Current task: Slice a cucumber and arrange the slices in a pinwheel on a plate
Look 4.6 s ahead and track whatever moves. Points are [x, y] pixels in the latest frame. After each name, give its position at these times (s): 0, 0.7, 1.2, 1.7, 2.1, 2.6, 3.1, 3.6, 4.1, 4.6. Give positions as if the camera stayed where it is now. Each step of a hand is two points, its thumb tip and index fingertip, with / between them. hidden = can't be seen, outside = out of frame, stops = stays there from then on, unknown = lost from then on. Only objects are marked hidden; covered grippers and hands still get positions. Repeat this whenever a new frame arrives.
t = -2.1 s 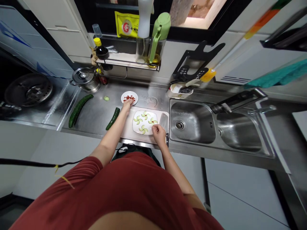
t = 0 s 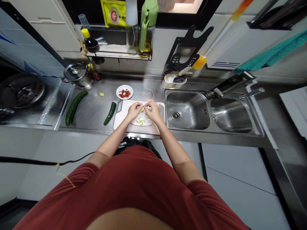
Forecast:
left hand: [142, 106]/[142, 107] [139, 111]/[139, 110] [139, 119]/[140, 118] [139, 120]/[139, 120] [140, 120]/[139, 120] [140, 120]/[140, 120] [140, 120]/[140, 120] [140, 120]/[139, 120] [138, 119]/[139, 119] [130, 113]/[132, 112]
right hand: [146, 107]/[145, 108] [146, 114]/[145, 114] [143, 120]/[143, 121] [143, 120]/[143, 122] [143, 120]/[143, 122] [143, 120]/[143, 121] [143, 120]/[143, 121] [143, 120]/[143, 121] [144, 119]/[144, 120] [149, 119]/[148, 120]

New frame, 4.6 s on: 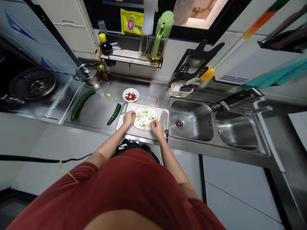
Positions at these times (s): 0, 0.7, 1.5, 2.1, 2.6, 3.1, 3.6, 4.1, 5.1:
left hand: [134, 115]/[136, 115] [128, 101]/[129, 101] [130, 98]/[130, 98] [131, 98]/[131, 98] [130, 97]/[130, 98] [129, 96]/[129, 97] [129, 99]/[130, 99] [130, 99]/[130, 98] [141, 99]/[140, 98]
right hand: [152, 123]/[151, 124] [154, 124]/[153, 124] [153, 125]/[153, 126] [154, 125]/[153, 126] [154, 126]/[153, 127] [153, 126]/[153, 127] [151, 126]/[149, 127] [151, 125]/[150, 127] [152, 112]/[150, 113]

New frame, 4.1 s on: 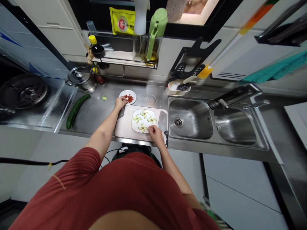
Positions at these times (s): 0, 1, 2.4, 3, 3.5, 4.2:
left hand: [127, 102]/[127, 101] [138, 102]/[137, 101] [134, 109]/[133, 107] [134, 117]/[133, 112] [135, 117]/[134, 113] [136, 118]/[135, 113]
right hand: [150, 129]/[149, 130] [150, 116]/[148, 116] [144, 113]/[142, 113] [139, 118]/[139, 118] stops

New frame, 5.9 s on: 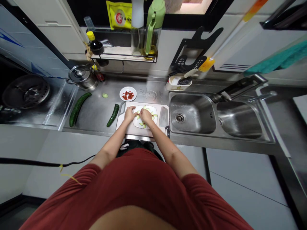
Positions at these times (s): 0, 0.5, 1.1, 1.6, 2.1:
left hand: [136, 113]/[135, 108] [134, 114]/[132, 109] [133, 117]/[132, 114] [134, 120]/[133, 117] unknown
right hand: [141, 113]/[141, 113] [154, 115]/[154, 115] [155, 124]/[157, 122] [155, 124]/[156, 122] [156, 121]/[158, 118]

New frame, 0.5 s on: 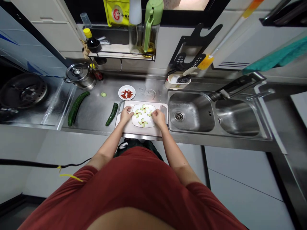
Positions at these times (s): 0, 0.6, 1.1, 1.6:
left hand: [133, 113]/[131, 108] [132, 116]/[130, 113] [133, 119]/[132, 116] unknown
right hand: [153, 113]/[153, 114] [154, 123]/[156, 121] [154, 123]/[155, 120] [155, 119]/[157, 117]

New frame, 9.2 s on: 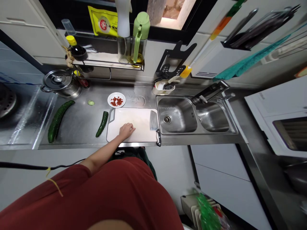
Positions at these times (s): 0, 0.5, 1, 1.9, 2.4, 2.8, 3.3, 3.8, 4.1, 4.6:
empty white square plate: hidden hidden hidden [158, 116] [144, 105] [141, 102] stops
left hand: [134, 129]/[132, 129] [134, 128]/[132, 129] [135, 128]/[132, 129] [146, 116]/[145, 117] [136, 110]/[135, 109] [133, 108]/[132, 106] [132, 108]/[131, 107] [131, 108]/[130, 107] [131, 108]/[131, 105] [130, 107]/[130, 104]

